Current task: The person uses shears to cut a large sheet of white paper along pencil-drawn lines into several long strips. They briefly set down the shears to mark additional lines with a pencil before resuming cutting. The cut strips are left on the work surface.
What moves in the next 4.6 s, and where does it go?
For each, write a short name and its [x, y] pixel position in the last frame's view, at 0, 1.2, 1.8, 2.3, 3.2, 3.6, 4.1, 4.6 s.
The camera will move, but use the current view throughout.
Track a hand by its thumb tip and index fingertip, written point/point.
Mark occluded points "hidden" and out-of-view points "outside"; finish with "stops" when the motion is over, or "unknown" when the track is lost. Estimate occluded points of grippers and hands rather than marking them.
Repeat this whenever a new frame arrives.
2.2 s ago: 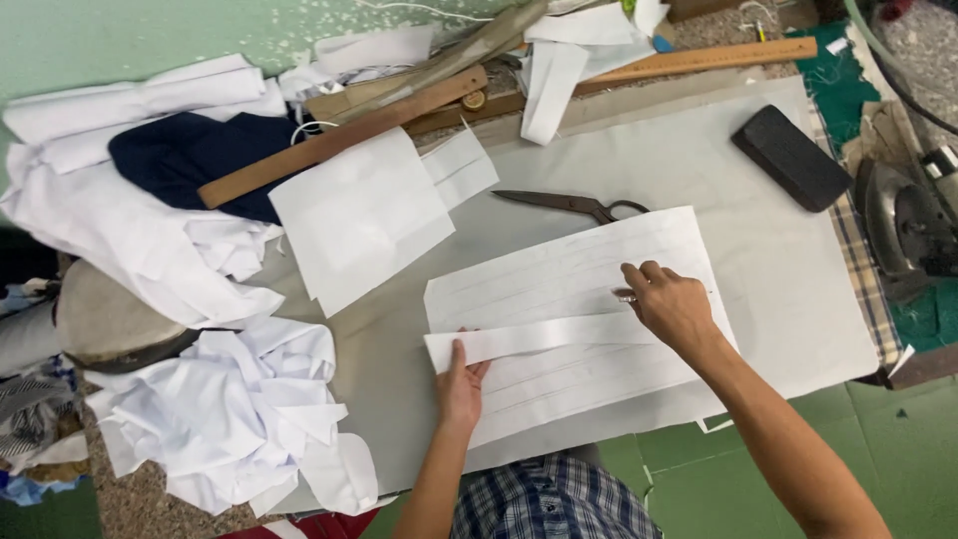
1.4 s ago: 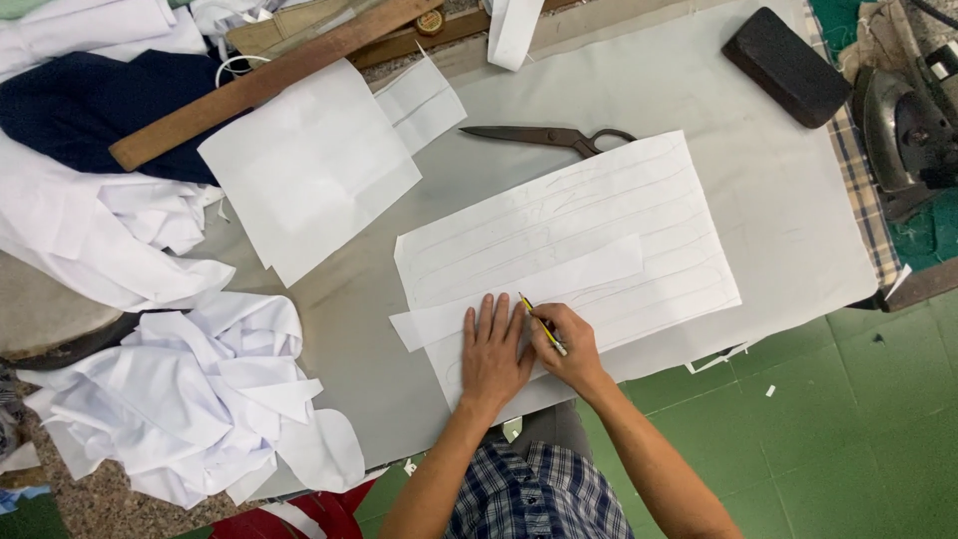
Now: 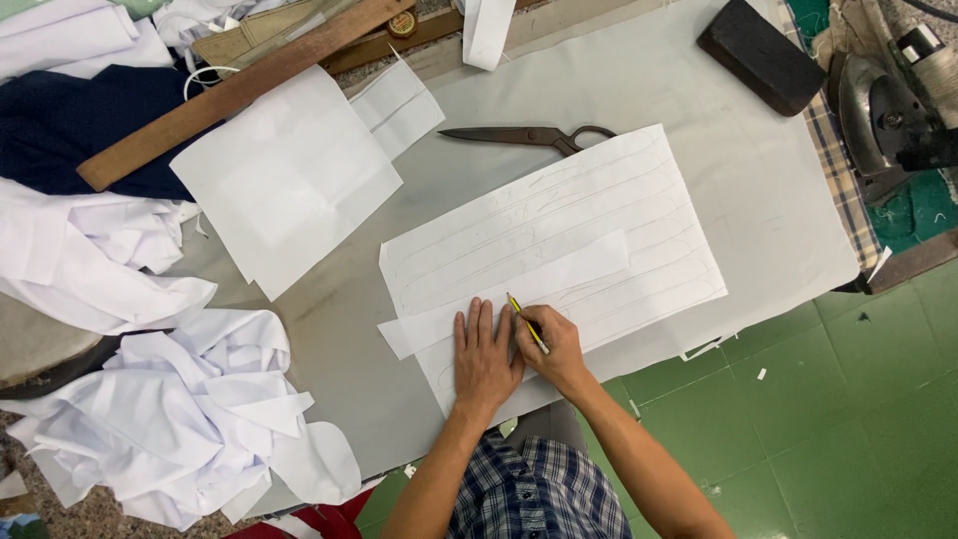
large dark metal shears: [536, 136] [536, 136] [536, 136] [508, 125] [650, 152] [719, 216] [736, 259] [750, 265]
yellow pencil: [528, 323] [717, 293] [646, 139] [505, 56] stops
white template strip: [504, 295] [540, 246] outside outside stops
white paper sheet with pencil lines: [551, 266] [551, 266] [551, 266] [554, 269] [469, 283] [469, 280] [477, 284] [483, 286]
left hand: [525, 342]/[511, 307] [526, 268]/[510, 256] outside [499, 288]/[457, 275] [533, 289]/[485, 288] [604, 267]/[552, 269] [592, 310]/[540, 312] [593, 311]/[543, 312]
right hand: [518, 322]/[519, 316] [701, 291]/[692, 282] [639, 120]/[624, 141] [518, 142]/[519, 120] [683, 192]/[669, 159] [758, 234]/[724, 240] [796, 272]/[779, 272] [815, 279]/[793, 277]

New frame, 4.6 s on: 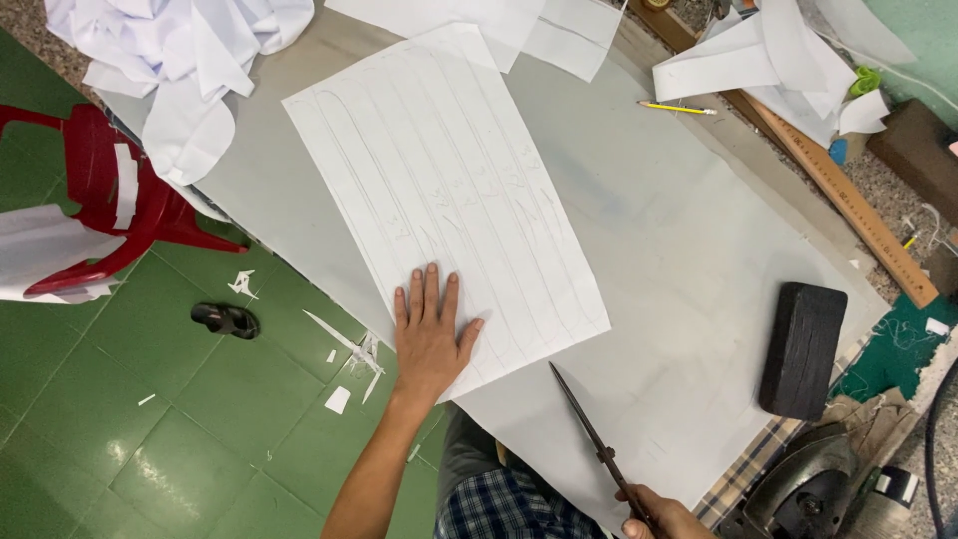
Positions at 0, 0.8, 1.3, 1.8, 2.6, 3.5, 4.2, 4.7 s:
large dark metal shears: [603, 451] [557, 434] [563, 447] [563, 450] [558, 440] [538, 397] [542, 395] [540, 386]
left hand: [481, 319]/[454, 273] [452, 298]/[430, 260] [428, 314]/[416, 287] [474, 336]/[479, 318] [485, 302]/[474, 262] [481, 295]/[469, 255] [481, 295]/[469, 254] [517, 361]/[480, 297]
right hand: [623, 514]/[613, 499] [576, 487]/[554, 486] [577, 500]/[561, 497] [583, 507]/[563, 497] [569, 489]/[554, 491] [548, 453]/[542, 453] [550, 450]/[549, 454] [567, 441]/[549, 447]

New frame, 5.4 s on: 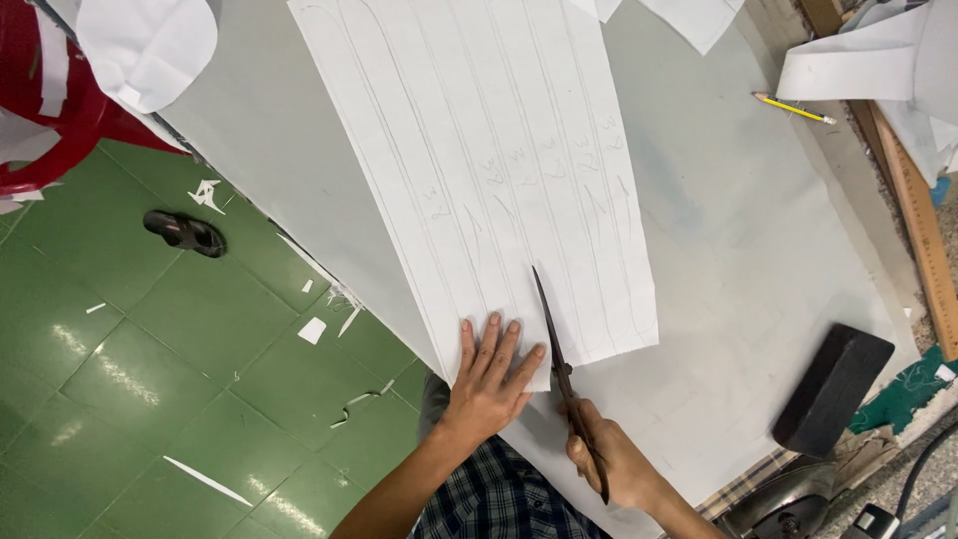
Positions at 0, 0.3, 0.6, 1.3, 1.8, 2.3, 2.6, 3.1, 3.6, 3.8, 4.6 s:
large dark metal shears: [563, 374] [564, 372] [564, 372] [557, 332] [554, 323] [545, 290] [539, 273] [534, 255] [525, 222] [527, 225] [511, 177]
white paper sheet with pencil lines: [488, 177] [492, 176] [491, 177] [491, 167] [487, 157] [489, 156] [487, 157] [489, 156] [490, 150] [492, 152] [475, 135]
left hand: [536, 373]/[543, 348] [540, 371]/[543, 347] [537, 370]/[543, 347] [494, 179]/[484, 119] [495, 175]/[484, 115] [482, 171]/[482, 117] [482, 173]/[480, 117] [480, 170]/[456, 103] [481, 172]/[450, 101] [482, 174]/[453, 103] [441, 46]/outside
right hand: [568, 439]/[555, 418] [569, 432]/[556, 416] [570, 433]/[562, 424] [566, 394]/[556, 395] [558, 380]/[552, 386] [549, 348]/[549, 358] [539, 330]/[539, 341] [542, 311]/[545, 329] [524, 276]/[537, 300] [524, 276]/[535, 300] [509, 227]/[519, 252]

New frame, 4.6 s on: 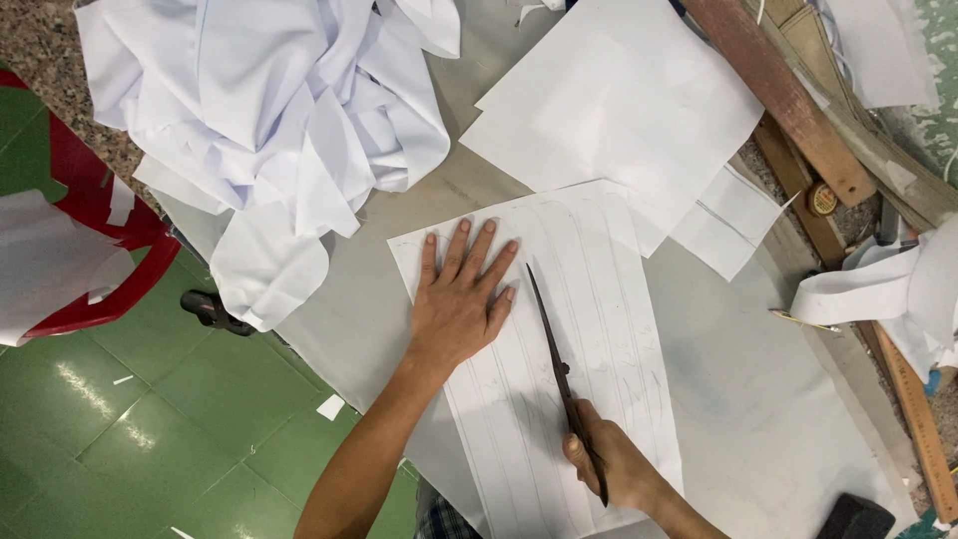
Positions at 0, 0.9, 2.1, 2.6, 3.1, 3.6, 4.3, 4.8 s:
large dark metal shears: [561, 373] [557, 354] [545, 306] [628, 499] outside outside outside outside
white paper sheet with pencil lines: [542, 367] [538, 362] [536, 368] [499, 384] [501, 404] [499, 405] [498, 390] [497, 391]
left hand: [514, 287]/[515, 240] [511, 288]/[494, 230] [512, 290]/[496, 231] [514, 288]/[490, 241] [542, 489]/[523, 442] [559, 499]/[555, 455] [551, 486]/[548, 441] [549, 484]/[548, 441]
right hand: [566, 437]/[566, 436] [565, 417]/[565, 421] [554, 353]/[554, 379] outside outside outside outside outside

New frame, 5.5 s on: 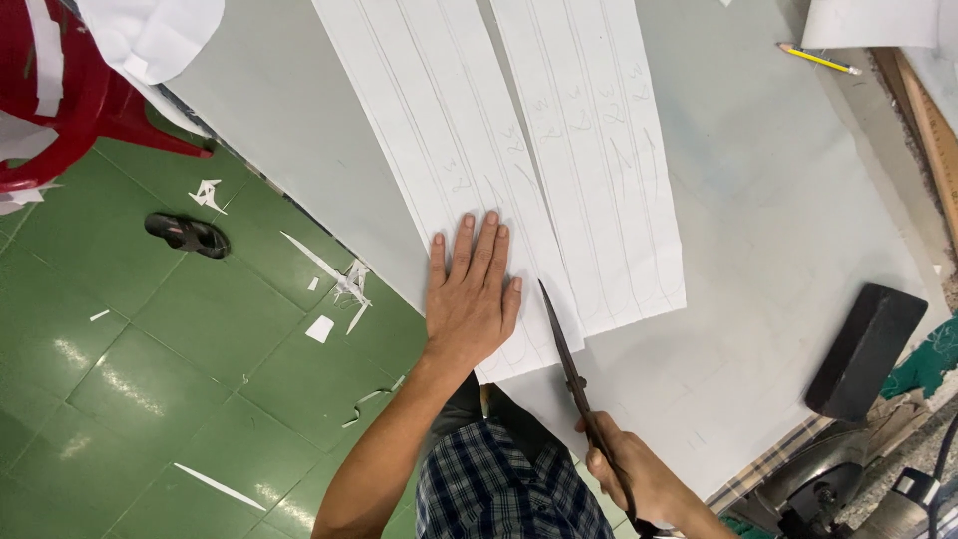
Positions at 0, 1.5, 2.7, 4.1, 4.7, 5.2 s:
large dark metal shears: [576, 386] [550, 316] [538, 279] [533, 269] [520, 227] [518, 215]
white paper sheet with pencil lines: [454, 172] [441, 159] [443, 165] [443, 140] stops
left hand: [519, 279]/[504, 226] [509, 281]/[481, 226] [503, 276]/[481, 204] [472, 124]/[467, 63] [464, 121]/[455, 59] [464, 122]/[444, 58]
right hand: [587, 451]/[572, 437] [554, 376]/[551, 377] [559, 332]/[534, 342] [533, 319]/[528, 336] [520, 277]/[516, 286] [520, 266]/[516, 277]

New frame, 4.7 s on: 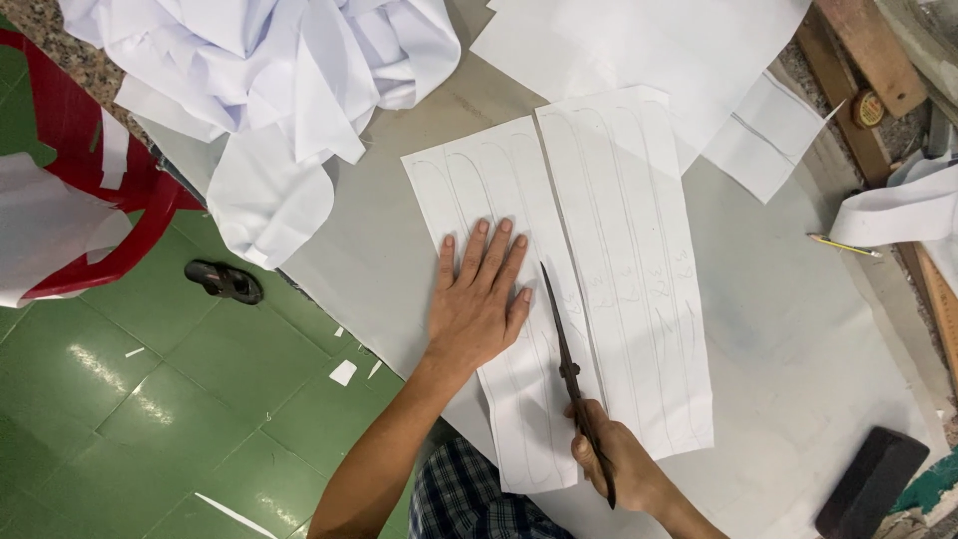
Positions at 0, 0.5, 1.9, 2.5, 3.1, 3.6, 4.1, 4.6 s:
large dark metal shears: [570, 373] [569, 362] [548, 299] [553, 301] [559, 262] [614, 497] [579, 538] outside
white paper sheet with pencil lines: [506, 307] [505, 304] [497, 293] [497, 300] [494, 307] [488, 279] [484, 300] [488, 305]
left hand: [530, 290]/[524, 235] [530, 292]/[514, 234] [501, 215]/[498, 160] [502, 218]/[492, 157] [498, 202]/[480, 140] [550, 363]/[538, 309] [542, 409]/[532, 361] [536, 405]/[523, 358]
right hand: [575, 437]/[561, 421] [574, 424]/[563, 416] [553, 360]/[544, 359] [557, 356]/[548, 358] [561, 327]/[552, 326] outside outside outside

